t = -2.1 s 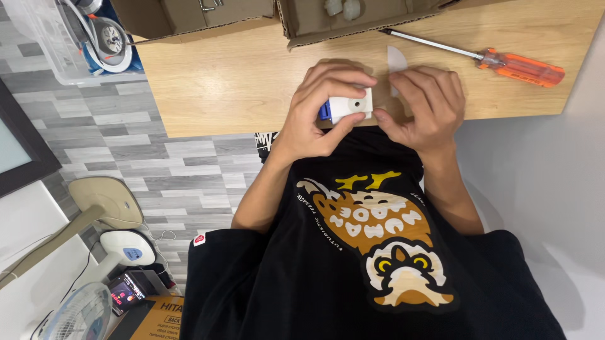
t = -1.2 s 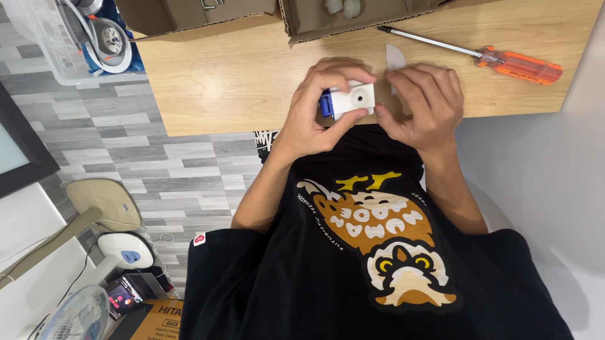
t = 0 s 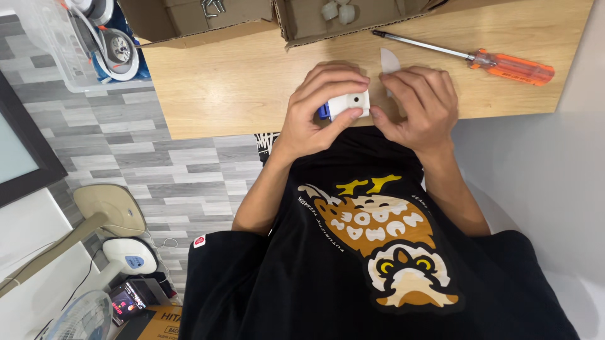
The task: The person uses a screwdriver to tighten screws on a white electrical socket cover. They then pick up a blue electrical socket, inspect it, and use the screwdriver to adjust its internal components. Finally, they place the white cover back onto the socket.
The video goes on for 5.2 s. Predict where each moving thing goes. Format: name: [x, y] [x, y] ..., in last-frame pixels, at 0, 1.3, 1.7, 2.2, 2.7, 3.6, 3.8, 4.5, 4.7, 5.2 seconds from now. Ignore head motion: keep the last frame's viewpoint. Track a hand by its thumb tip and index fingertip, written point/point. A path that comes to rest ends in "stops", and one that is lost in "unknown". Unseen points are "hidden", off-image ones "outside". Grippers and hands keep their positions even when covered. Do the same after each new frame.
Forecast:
white and blue electrical socket: [346, 104] [344, 102] [348, 114] [318, 95] [331, 94] [338, 88] stops
orange-handled screwdriver: [472, 58] [472, 58] [472, 58] [465, 63] [478, 105] [453, 115] [453, 118] [447, 116] stops
round white plastic cap: [355, 100] [296, 8] hidden hidden hidden hidden hidden hidden hidden hidden
left hand: [363, 109]/[366, 88] [289, 20]/[302, 18] [372, 128]/[386, 121] [309, 131]/[335, 99] [358, 123]/[334, 88] [363, 112]/[343, 77] stops
right hand: [371, 105]/[384, 80] [374, 107]/[387, 85] [394, 114]/[408, 88] [498, 84]/[519, 70] [547, 120]/[548, 112] [520, 116]/[516, 112] [522, 120]/[511, 116] [483, 129]/[498, 120] [514, 114]/[485, 107] [486, 126]/[498, 117]

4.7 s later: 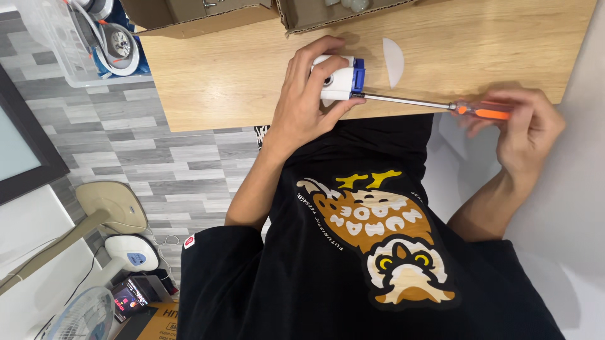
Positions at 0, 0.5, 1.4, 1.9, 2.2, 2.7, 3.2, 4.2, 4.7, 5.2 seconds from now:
left hand: [366, 99]/[346, 61] [366, 100]/[346, 62] [367, 100]/[346, 62] [366, 98]/[346, 60] [367, 99]/[347, 61] [366, 100]/[345, 61] [366, 100]/[346, 62] [365, 97]/[363, 64] stops
right hand: [523, 102]/[493, 97] [494, 116]/[506, 106] [499, 101]/[503, 94] [520, 95]/[500, 94] [501, 114]/[513, 103] [497, 112]/[506, 100] [503, 102]/[494, 101] [486, 124]/[510, 114] [495, 123]/[511, 113] [493, 118]/[501, 110]

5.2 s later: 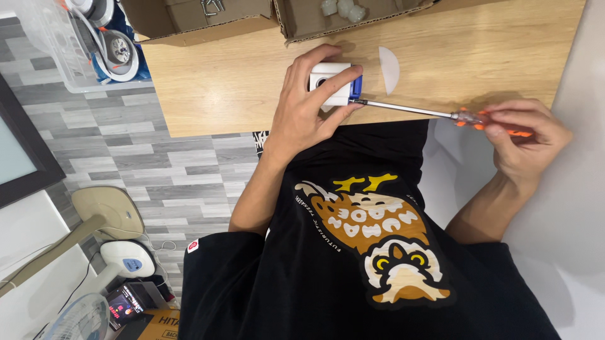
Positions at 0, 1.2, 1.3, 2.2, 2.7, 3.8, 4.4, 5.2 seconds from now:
orange-handled screwdriver: [453, 116] [473, 122] [476, 122] [497, 111] [485, 115] [455, 111] stops
small metal screw: [357, 101] [368, 117] [362, 114] hidden hidden hidden hidden hidden
left hand: [361, 102]/[357, 70] [369, 113]/[365, 113] [361, 114]/[359, 110] [356, 119]/[338, 86] [365, 112]/[351, 70] [366, 106]/[367, 77] stops
right hand: [485, 123]/[493, 115] [505, 134]/[528, 141] [509, 135]/[530, 141] [554, 120]/[553, 114] [552, 120]/[549, 114] [501, 110]/[500, 108] [508, 106]/[490, 111] [487, 123]/[495, 113]

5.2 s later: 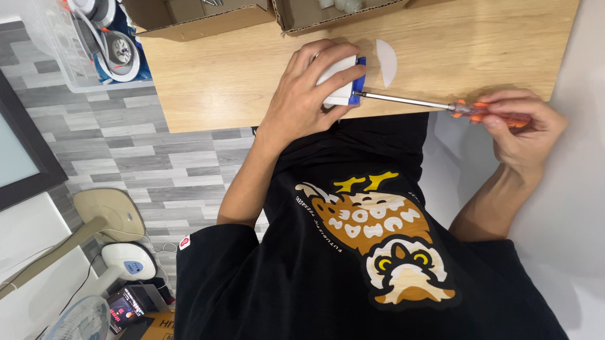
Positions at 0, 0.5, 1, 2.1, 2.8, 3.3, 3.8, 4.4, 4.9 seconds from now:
orange-handled screwdriver: [450, 107] [451, 106] [451, 109] [454, 110] [454, 109] [452, 110] [452, 110] [454, 109] [470, 109]
small metal screw: [355, 93] [356, 93] [357, 92] [356, 93] [357, 94] [357, 94] [358, 94] [358, 94] [372, 91]
left hand: [362, 96]/[363, 69] [362, 97]/[363, 68] [363, 96]/[362, 69] [355, 94]/[362, 68] [357, 95]/[362, 68] [357, 96]/[361, 69] [354, 93]/[362, 69] [355, 92]/[361, 70] [363, 88]/[372, 85]
right hand: [485, 117]/[493, 106] [486, 112]/[487, 101] [501, 99]/[489, 96] [487, 124]/[500, 116] [480, 122]/[496, 120] [485, 117]/[495, 110] [498, 111]/[494, 102] [487, 117]/[488, 105] [506, 127]/[513, 112]

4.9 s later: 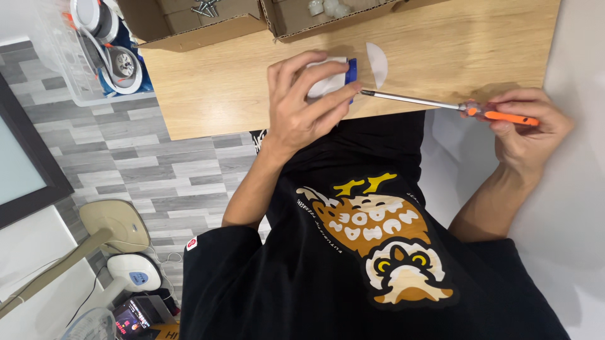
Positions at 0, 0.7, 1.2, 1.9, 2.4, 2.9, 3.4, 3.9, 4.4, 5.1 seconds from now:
white and blue electrical socket: [331, 78] [336, 84] [341, 88] [342, 86] [341, 93] [340, 92] [337, 87] [334, 87] [339, 88] [340, 79]
orange-handled screwdriver: [459, 107] [474, 93] [475, 91] [463, 112] [454, 110] [451, 103] [445, 116] [442, 120] [444, 112] [446, 100]
left hand: [351, 89]/[358, 86] [213, 41]/[214, 45] [366, 108]/[346, 54] [363, 102]/[351, 85] [361, 107]/[352, 96] [357, 104]/[354, 93] [340, 101]/[355, 89] [340, 102]/[351, 90] [344, 100]/[360, 87] [349, 88]/[362, 71]
right hand: [495, 122]/[501, 108] [519, 117]/[522, 97] [542, 95]/[540, 94] [531, 118]/[528, 113] [523, 120]/[520, 115] [515, 109]/[509, 104] [474, 134]/[494, 127] [478, 129]/[484, 124] [490, 107]/[485, 107] [489, 98]/[492, 91]

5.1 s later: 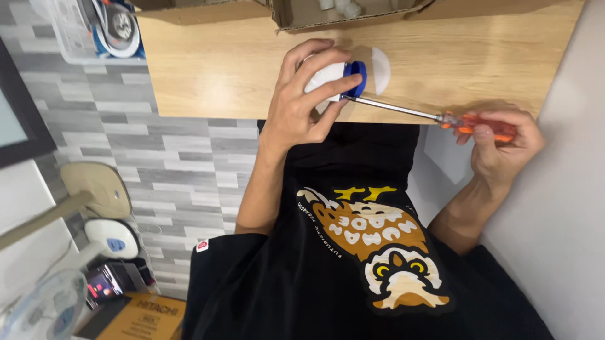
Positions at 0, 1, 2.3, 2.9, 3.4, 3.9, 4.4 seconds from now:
orange-handled screwdriver: [439, 118] [437, 119] [439, 117] [443, 114] [444, 119] [455, 123] [473, 121]
small metal screw: [346, 96] [345, 95] [344, 99] [346, 97] [347, 96] [351, 98] outside
left hand: [343, 93]/[359, 79] [335, 99]/[352, 85] [335, 94]/[354, 81] [337, 92]/[354, 80] [339, 92]/[353, 81] [349, 95]/[351, 94] outside
right hand: [479, 124]/[484, 117] [481, 134]/[480, 115] [502, 108]/[488, 100] [471, 128]/[496, 124] [477, 136]/[487, 130] [486, 145]/[500, 144] [502, 150]/[516, 145]

